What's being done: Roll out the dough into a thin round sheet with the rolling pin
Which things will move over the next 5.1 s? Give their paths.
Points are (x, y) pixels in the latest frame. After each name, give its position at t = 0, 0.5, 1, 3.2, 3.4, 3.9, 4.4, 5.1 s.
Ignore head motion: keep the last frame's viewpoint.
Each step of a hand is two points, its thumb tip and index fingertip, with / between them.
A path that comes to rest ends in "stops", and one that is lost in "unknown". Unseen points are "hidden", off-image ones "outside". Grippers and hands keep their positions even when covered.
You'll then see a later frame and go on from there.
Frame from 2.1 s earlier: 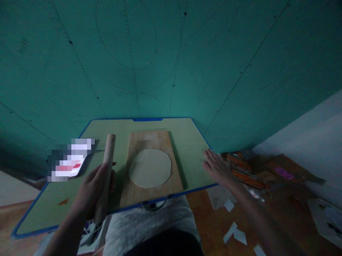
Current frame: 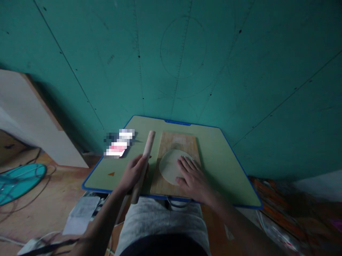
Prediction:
wooden rolling pin: (144, 165) (143, 165) (145, 164) (145, 166) (148, 162) (151, 155) (205, 158) (192, 164)
left hand: (148, 156)/(148, 163) (148, 155)/(150, 160) (150, 156)/(148, 163) (150, 157)/(149, 164) (150, 150)/(153, 155) (149, 135)/(156, 139) (124, 143)/(123, 135) (147, 176)/(141, 163)
right hand: (176, 179)/(175, 162) (158, 174)/(161, 157) (234, 154)/(234, 152) (242, 168)/(239, 169) (227, 169)/(223, 164) (155, 187)/(154, 186) (207, 186)/(201, 184) (204, 188)/(204, 196)

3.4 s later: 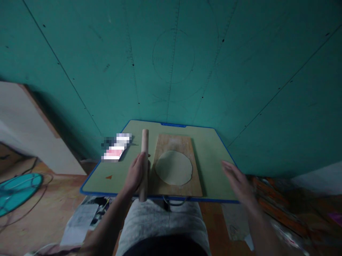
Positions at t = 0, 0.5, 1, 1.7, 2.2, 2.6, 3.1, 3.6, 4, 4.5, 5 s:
wooden rolling pin: (144, 164) (147, 156) (199, 156) (187, 163) (191, 167) (195, 163) (175, 179) (173, 167) (166, 157) (173, 164) (174, 151)
left hand: (146, 151)/(149, 157) (144, 137)/(151, 141) (120, 145)/(119, 138) (144, 178)/(138, 166) (111, 191)/(110, 179) (103, 187)/(112, 179) (150, 179)/(153, 175) (159, 171)/(161, 170) (159, 156)/(155, 153) (171, 160)/(161, 149) (170, 139)/(165, 136)
right hand: (220, 167)/(217, 162) (151, 187)/(150, 186) (201, 183)/(197, 183) (198, 185)/(199, 194) (199, 183)/(201, 195) (205, 179)/(207, 192) (197, 173)/(192, 177) (170, 157)/(170, 157) (160, 137)/(160, 140) (182, 164)/(183, 155) (183, 139)/(183, 140)

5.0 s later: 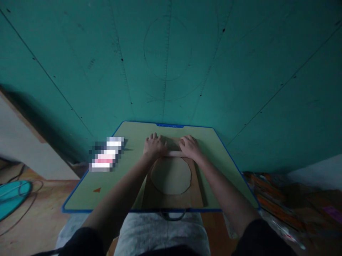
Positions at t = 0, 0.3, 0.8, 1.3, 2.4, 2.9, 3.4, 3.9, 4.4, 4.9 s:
wooden rolling pin: (171, 154) (170, 170) (169, 154) (170, 162) (169, 165) (169, 163) (171, 168) (169, 167) (167, 175) (166, 160)
left hand: (166, 141)/(162, 138) (165, 176)/(164, 165) (167, 144)/(161, 142) (167, 159)/(161, 155) (165, 170)/(165, 160) (165, 163)/(162, 156) (179, 183)/(177, 166) (167, 176)/(165, 160) (166, 184)/(164, 168) (165, 148)/(160, 146)
right hand: (180, 141)/(180, 141) (179, 178)/(180, 164) (175, 143)/(177, 140) (176, 160)/(178, 150) (180, 170)/(178, 158) (178, 168)/(179, 155) (175, 182)/(173, 163) (175, 177)/(174, 162) (175, 187)/(178, 167) (169, 153)/(173, 145)

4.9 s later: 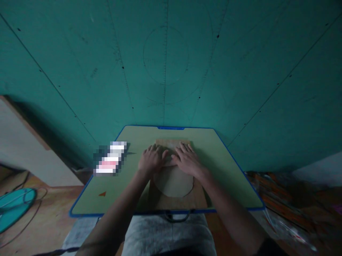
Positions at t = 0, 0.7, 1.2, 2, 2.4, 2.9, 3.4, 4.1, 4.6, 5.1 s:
wooden rolling pin: (168, 163) (171, 170) (171, 182) (171, 166) (171, 171) (172, 168) (173, 175) stops
left hand: (167, 152)/(162, 150) (173, 167)/(168, 157) (174, 193)/(170, 175) (172, 162)/(168, 154) (175, 176)/(170, 160) (175, 169)/(171, 161) (172, 188)/(170, 170) (168, 189)/(168, 169) (172, 191)/(169, 168) (176, 192)/(169, 168)
right hand: (171, 156)/(175, 148) (178, 167)/(179, 158) (181, 188)/(182, 170) (177, 162)/(179, 152) (180, 176)/(179, 159) (179, 170)/(179, 157) (179, 190)/(181, 167) (179, 192)/(180, 168) (179, 194)/(180, 167) (175, 193)/(179, 166)

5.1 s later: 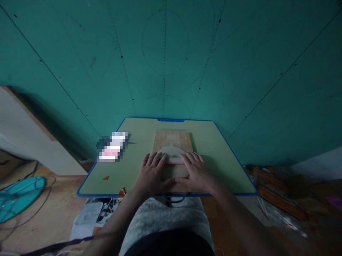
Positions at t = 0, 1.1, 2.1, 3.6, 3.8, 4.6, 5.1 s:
wooden rolling pin: (172, 161) (170, 158) (169, 151) (168, 162) (169, 158) (169, 156) (174, 158)
left hand: (175, 179)/(168, 156) (168, 165)/(168, 152) (168, 146)/(164, 138) (164, 170)/(158, 155) (166, 164)/(159, 150) (166, 157)/(161, 147) (174, 159)/(169, 147)
right hand: (174, 179)/(178, 155) (175, 168)/(177, 152) (174, 147)/(175, 140) (175, 174)/(178, 156) (175, 164)/(177, 150) (176, 156)/(178, 146) (185, 171)/(184, 155)

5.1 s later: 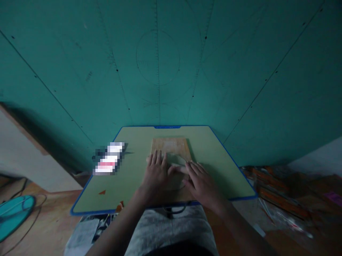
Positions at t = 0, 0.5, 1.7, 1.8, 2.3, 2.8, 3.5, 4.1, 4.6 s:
wooden rolling pin: (172, 166) (178, 157) (175, 158) (174, 163) (168, 170) (173, 155) (170, 177) (154, 171) (172, 177)
left hand: (173, 166)/(167, 154) (183, 147)/(182, 141) unknown
right hand: (184, 179)/(182, 162) (189, 158)/(190, 150) (185, 156)/(187, 148) (185, 167)/(185, 157) (179, 180)/(179, 163) (186, 147)/(189, 142) (176, 172)/(178, 159) (142, 149)/(142, 144) (171, 161)/(166, 153)

